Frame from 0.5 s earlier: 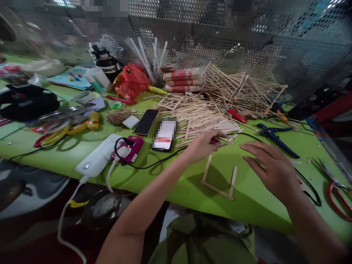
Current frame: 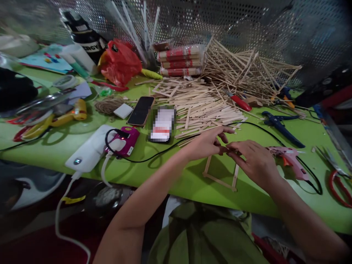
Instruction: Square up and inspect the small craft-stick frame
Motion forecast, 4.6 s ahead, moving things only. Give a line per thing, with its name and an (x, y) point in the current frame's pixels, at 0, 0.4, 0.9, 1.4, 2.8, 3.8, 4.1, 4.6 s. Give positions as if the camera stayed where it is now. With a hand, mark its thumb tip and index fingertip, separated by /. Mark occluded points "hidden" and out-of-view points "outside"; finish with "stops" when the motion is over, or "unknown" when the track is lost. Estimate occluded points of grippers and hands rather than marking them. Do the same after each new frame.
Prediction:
left hand: (228, 150)/(236, 134) (201, 143)/(206, 140) (199, 157)/(203, 155) (200, 158)/(205, 155) (203, 158)/(208, 153) (210, 161)/(213, 150) stops
right hand: (229, 151)/(225, 148) (234, 153)/(230, 152) (234, 156)/(228, 153) (233, 155)/(228, 153) (232, 154)/(227, 154) (247, 152)/(242, 150) (247, 165)/(240, 164) (244, 175)/(234, 167)

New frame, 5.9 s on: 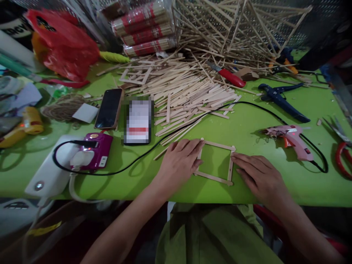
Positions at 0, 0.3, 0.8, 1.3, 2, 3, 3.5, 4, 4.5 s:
left hand: (199, 157)/(203, 141) (199, 157)/(203, 142) (199, 158)/(203, 141) (199, 158)/(205, 142) (198, 158)/(205, 142) (198, 158)/(204, 148) (199, 158)/(204, 150) stops

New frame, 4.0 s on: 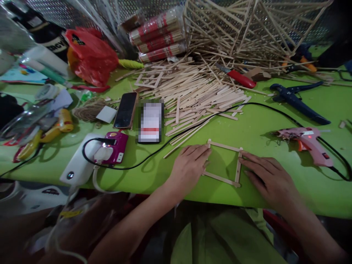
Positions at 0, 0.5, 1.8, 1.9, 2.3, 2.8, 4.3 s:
left hand: (206, 158)/(213, 152) (206, 159)/(213, 153) (206, 159)/(213, 150) (205, 158)/(212, 150) (206, 157)/(213, 149) (208, 157)/(214, 144) (208, 145)/(208, 139)
right hand: (247, 169)/(237, 159) (247, 169)/(237, 159) (247, 169)/(235, 157) (247, 169)/(235, 157) (247, 169)/(237, 156) (247, 168)/(238, 153) (249, 167)/(242, 150)

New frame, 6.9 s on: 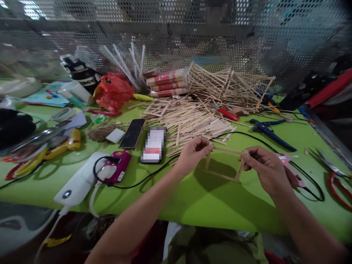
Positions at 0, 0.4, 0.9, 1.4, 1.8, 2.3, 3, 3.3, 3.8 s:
small craft-stick frame: (224, 163) (225, 164) (224, 164) (223, 165) (224, 161) (223, 162) (223, 150) (220, 158) (225, 165)
left hand: (216, 146)/(212, 148) (216, 148)/(211, 149) (217, 147)/(210, 148) (216, 147)/(210, 149) (209, 139)/(210, 145) (214, 146)/(210, 148) (206, 138)/(206, 139) (208, 139)/(206, 140) (217, 148)/(214, 149)
right hand: (242, 155)/(243, 156) (242, 155)/(243, 160) (242, 155)/(243, 158) (241, 155)/(242, 158) (243, 153)/(244, 156) (241, 155)/(242, 157) (241, 162)/(237, 164) (250, 154)/(247, 143) (243, 154)/(242, 156)

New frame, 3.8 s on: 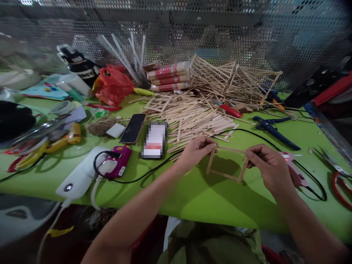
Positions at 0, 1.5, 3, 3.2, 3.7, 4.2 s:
small craft-stick frame: (227, 163) (224, 164) (230, 137) stops
left hand: (219, 145)/(216, 146) (216, 145)/(212, 147) (222, 146)/(210, 152) stops

